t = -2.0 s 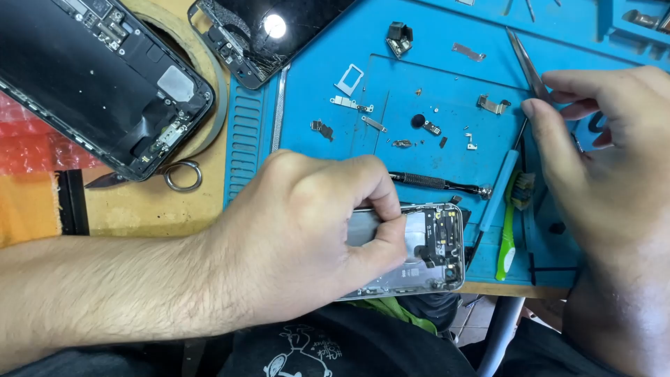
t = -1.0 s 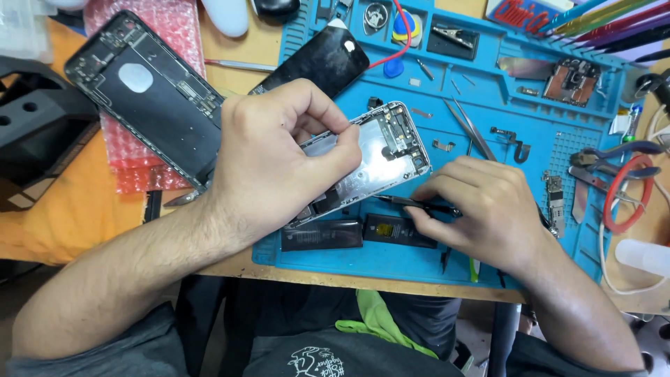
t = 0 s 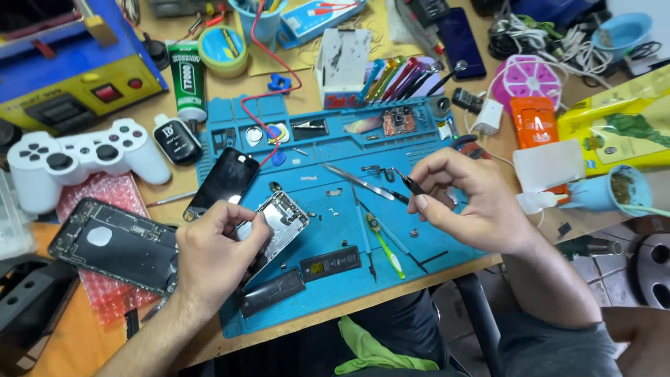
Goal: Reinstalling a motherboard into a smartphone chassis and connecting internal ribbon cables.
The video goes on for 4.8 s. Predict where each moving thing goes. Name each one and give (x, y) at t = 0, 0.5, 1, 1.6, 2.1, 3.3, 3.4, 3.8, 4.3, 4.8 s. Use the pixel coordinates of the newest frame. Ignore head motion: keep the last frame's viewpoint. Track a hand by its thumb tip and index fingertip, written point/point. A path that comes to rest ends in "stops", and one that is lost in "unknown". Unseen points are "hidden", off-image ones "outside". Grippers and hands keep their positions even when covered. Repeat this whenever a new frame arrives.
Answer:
silver open phone chassis: (272, 232) (271, 232) (271, 236) (269, 232) (274, 241) (272, 245) (273, 246) (276, 250) (274, 249) (275, 233)
black precision screwdriver: (416, 190) (526, 88) (489, 55) (500, 9) (539, 35) (357, 236) (358, 237) (368, 235) (322, 228) (315, 234)
left hand: (261, 217)/(253, 223) (261, 216)/(253, 218) (263, 221)/(253, 224) (261, 216)/(253, 221) (267, 223)/(262, 225) (269, 227)/(257, 233) (270, 228)/(259, 232) (274, 233)/(263, 237) (271, 233)/(263, 236) (266, 224)/(259, 236)
right hand: (417, 198)/(415, 183) (523, 104)/(519, 91) (484, 60)/(483, 60) outside (532, 53)/(534, 45) (396, 243)/(333, 233) (398, 247)/(333, 233) (385, 244)/(367, 226) (332, 241)/(331, 225) (327, 250)/(322, 228)

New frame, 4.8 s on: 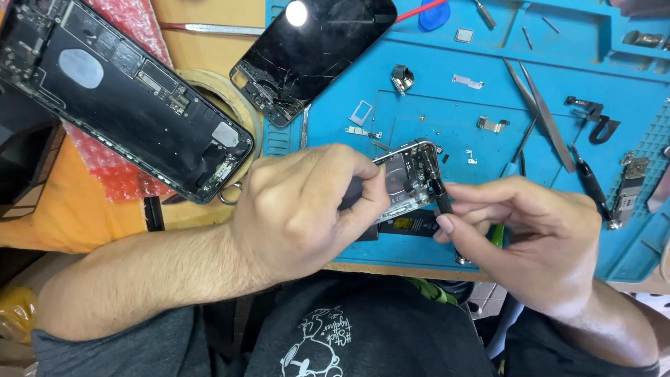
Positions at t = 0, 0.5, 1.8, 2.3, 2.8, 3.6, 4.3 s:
silver open phone chassis: (385, 188) (388, 185) (386, 193) (375, 181) (376, 212) (394, 236) (401, 228)
black precision screwdriver: (445, 207) (441, 204) (442, 207) (495, 219) (461, 195) (432, 189) (432, 189)
left hand: (374, 162)/(356, 183) (373, 159)/(358, 184) (376, 169)/(356, 189) (364, 151)/(341, 175) (377, 186)/(361, 185) (378, 204)/(366, 214) (396, 207)/(366, 220)
right hand: (441, 225)/(452, 189) (441, 221)/(452, 193) (421, 230)/(458, 181) (468, 243)/(501, 203) (453, 198)/(460, 191) (400, 279)/(442, 215) (397, 249)/(417, 209)

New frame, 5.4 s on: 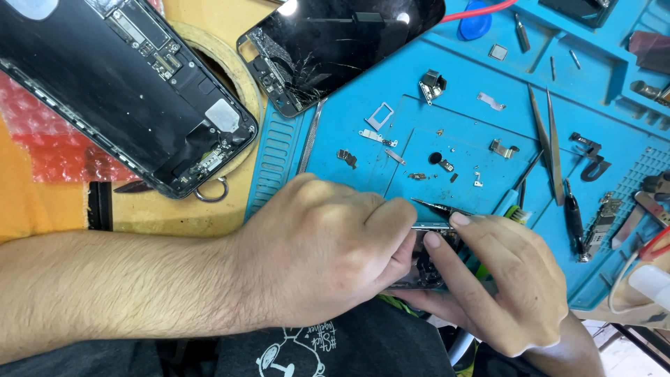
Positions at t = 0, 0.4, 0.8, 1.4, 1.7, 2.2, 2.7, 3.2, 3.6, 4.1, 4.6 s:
silver open phone chassis: (415, 258) (418, 257) (421, 259) (423, 260) (422, 261) (421, 261) (422, 262) (420, 263) (420, 262) (419, 265) (409, 277)
left hand: (399, 223)/(371, 243) (420, 236)/(377, 247) (414, 225)/(376, 256) (406, 228)/(382, 253) (418, 237)/(383, 251) (431, 237)/(382, 255) (450, 277)/(381, 256) (441, 257)/(380, 258) (412, 236)/(401, 237) (418, 229)/(414, 230) (418, 244)/(421, 239)
right hand: (402, 288)/(435, 240) (394, 280)/(435, 236) (396, 280)/(433, 238) (396, 273)/(432, 236) (402, 270)/(432, 235) (399, 272)/(430, 237) (400, 277)/(432, 238) (398, 277)/(438, 242) (398, 287)/(432, 243) (408, 292)/(440, 243) (440, 329)/(515, 244)

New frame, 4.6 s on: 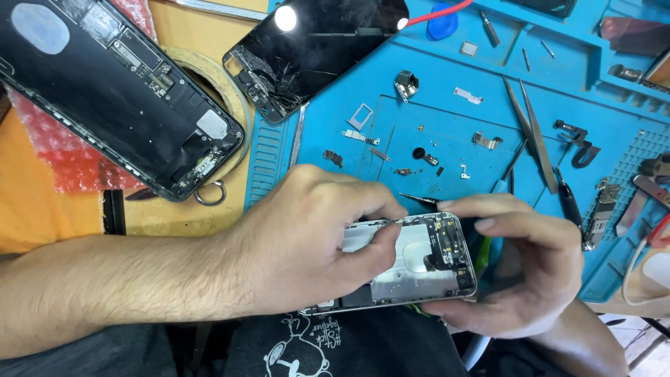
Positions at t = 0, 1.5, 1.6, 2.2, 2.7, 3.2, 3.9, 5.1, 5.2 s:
silver open phone chassis: (393, 264) (437, 249) (438, 250) (497, 222) (555, 171) (529, 232) (455, 257) (395, 286) (396, 288)
left hand: (395, 230)/(401, 226) (440, 219)/(423, 217) (439, 220)/(426, 212) (356, 120)/(358, 127) (389, 170)/(389, 166) (396, 165)/(435, 150) (433, 334)/(452, 282) (414, 240)/(420, 246) (414, 240)/(422, 246)
right hand: (429, 316)/(494, 227) (451, 305)/(510, 230) (454, 307)/(517, 232) (527, 281)/(633, 211) (581, 243)/outside (607, 292)/(646, 178) (488, 226)/(511, 158) (418, 270)/(422, 214) (418, 272)/(421, 216)

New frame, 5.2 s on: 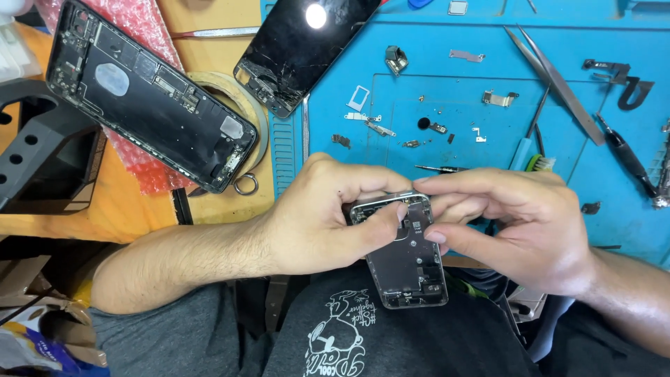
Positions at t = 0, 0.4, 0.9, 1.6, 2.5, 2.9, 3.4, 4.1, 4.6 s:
silver open phone chassis: (401, 251) (403, 253) (400, 256) (404, 266) (394, 254) (390, 250) (383, 248) (389, 250) (395, 246)
left hand: (407, 205)/(421, 211) (404, 207)/(420, 213) (404, 213)/(403, 233) (405, 196)/(409, 218) (403, 206)/(418, 207) (397, 209)/(415, 199) (391, 201)/(398, 199) (398, 211)/(381, 210) (405, 212)/(407, 208)
right hand: (427, 238)/(422, 184) (426, 243)/(425, 189) (412, 234)/(410, 181) (426, 233)/(410, 170) (425, 241)/(416, 179) (422, 243)/(418, 181) (419, 245)/(416, 185) (414, 223)/(418, 191) (423, 218)/(426, 178)

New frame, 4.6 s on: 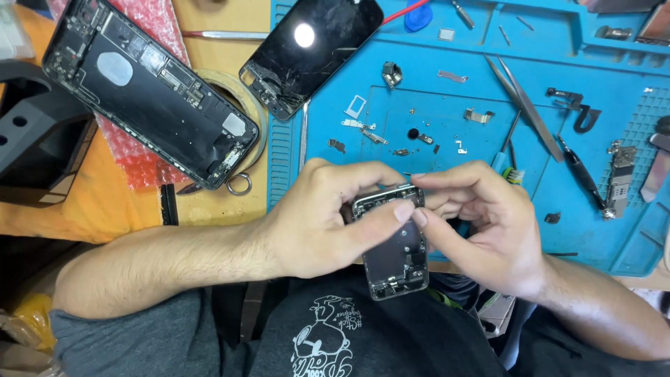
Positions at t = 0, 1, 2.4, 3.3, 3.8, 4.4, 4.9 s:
silver open phone chassis: (393, 243) (421, 191) (512, 116) (482, 128) (473, 144) (481, 151) (488, 153)
narrow phone motherboard: (620, 180) (620, 180) (631, 170) outside (564, 128) (551, 128) (627, 100)
left hand: (407, 207)/(406, 207) (395, 197)/(412, 184) (489, 140)/(508, 99) (463, 142)/(491, 93) (481, 140)/(484, 99) (487, 166)/(483, 89) (483, 180)/(485, 88)
right hand: (417, 219)/(421, 181) (483, 186)/(492, 131) (632, 194)/outside (659, 170)/outside (582, 127)/(600, 117) (562, 138)/(577, 115) (655, 106)/(658, 85)

